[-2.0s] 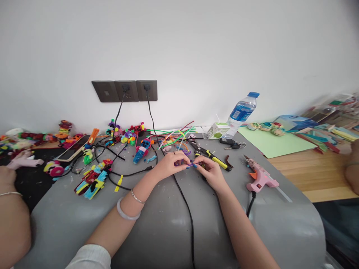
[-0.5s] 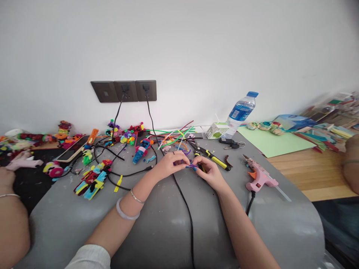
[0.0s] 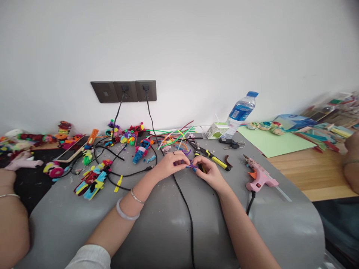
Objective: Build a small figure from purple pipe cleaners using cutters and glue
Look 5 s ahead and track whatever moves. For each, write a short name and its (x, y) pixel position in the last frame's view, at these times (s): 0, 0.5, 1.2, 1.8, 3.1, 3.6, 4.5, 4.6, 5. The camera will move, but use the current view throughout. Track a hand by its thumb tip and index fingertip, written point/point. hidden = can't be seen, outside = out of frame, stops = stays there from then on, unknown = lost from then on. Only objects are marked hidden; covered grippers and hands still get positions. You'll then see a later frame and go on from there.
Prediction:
purple pipe cleaner: (188, 165) (185, 161) (183, 158) (183, 159) (179, 160) (177, 160) (171, 132) (171, 133) (176, 136)
left hand: (188, 165)/(189, 167) (187, 163)/(187, 163) (184, 159)/(185, 160) (182, 162)/(183, 161) (177, 165)/(179, 165) (176, 166)/(178, 166) (166, 145)/(167, 142) (166, 145)/(168, 143) (168, 148)/(171, 145)
right hand: (193, 167)/(193, 166) (193, 165)/(193, 165) (193, 164)/(194, 161) (197, 161)/(197, 160) (197, 161)/(193, 161) (209, 157)/(205, 156) (201, 158)/(202, 157) (199, 159)/(201, 159) (200, 162)/(201, 164)

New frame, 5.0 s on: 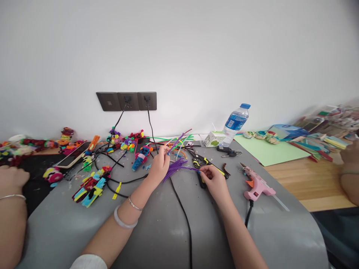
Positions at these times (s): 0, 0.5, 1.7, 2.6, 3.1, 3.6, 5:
purple pipe cleaner: (175, 143) (183, 151) (201, 163) (203, 161) (203, 161) (208, 167) (204, 167)
purple pipe cleaner: (192, 169) (201, 172) hidden hidden hidden hidden hidden
left hand: (167, 155)/(170, 152) (175, 160)/(178, 158) (185, 177)/(186, 166) (180, 178)/(182, 179) (180, 176)/(183, 177) (178, 167)/(181, 168) (181, 167)/(185, 167)
right hand: (198, 170)/(199, 172) (207, 173)/(206, 173) (199, 162)/(199, 161) (200, 162)/(200, 160) (201, 161)/(202, 159) (200, 162)/(204, 165) (195, 165)/(198, 165)

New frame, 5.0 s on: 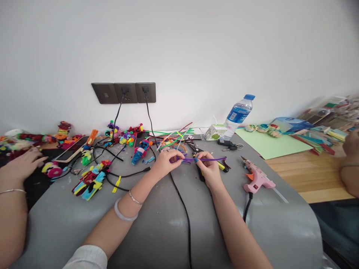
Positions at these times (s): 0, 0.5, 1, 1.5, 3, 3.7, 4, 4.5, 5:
purple pipe cleaner: (204, 160) (204, 161) (203, 162) (202, 164) (201, 171) (204, 165) (203, 165) (200, 169) (199, 161)
left hand: (181, 161)/(184, 161) (181, 159)/(182, 158) (184, 159)/(181, 158) (186, 162)/(182, 160) (190, 169)/(185, 168) (181, 164)/(184, 160) (182, 167)/(186, 169) (187, 165)/(187, 165) (189, 167)/(186, 169)
right hand: (195, 158)/(198, 159) (194, 159)/(194, 160) (195, 161)/(194, 162) (196, 164)/(195, 166) (201, 175)/(201, 176) (199, 166)/(200, 168) (193, 164)/(196, 165) (190, 167)/(194, 169) (195, 164)/(194, 162)

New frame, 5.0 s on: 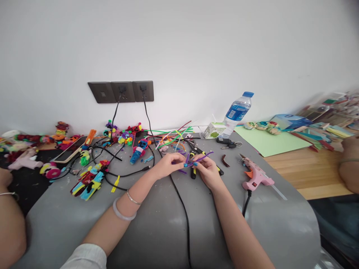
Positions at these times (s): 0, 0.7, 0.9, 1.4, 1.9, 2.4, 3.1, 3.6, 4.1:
left hand: (187, 166)/(185, 167) (189, 166)/(186, 167) (187, 163)/(186, 161) (185, 161)/(186, 162) (185, 159)/(186, 160) (184, 158)/(185, 161) (185, 162)/(187, 159) (186, 165)/(189, 165) (186, 166)/(189, 166)

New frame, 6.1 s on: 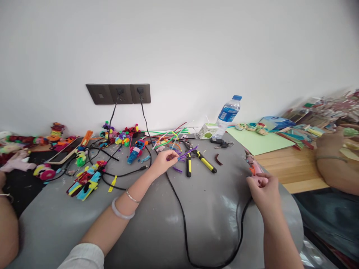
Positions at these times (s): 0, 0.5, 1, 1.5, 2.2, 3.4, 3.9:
pink hot glue gun: (256, 170) (268, 168) (261, 170) (237, 166) (213, 167) stops
right hand: (246, 178)/(257, 178) (266, 180)/(266, 180) (250, 180)/(249, 173) (231, 171)/(228, 168) (211, 174)/(206, 179) (209, 175)/(208, 183) (209, 174)/(209, 184)

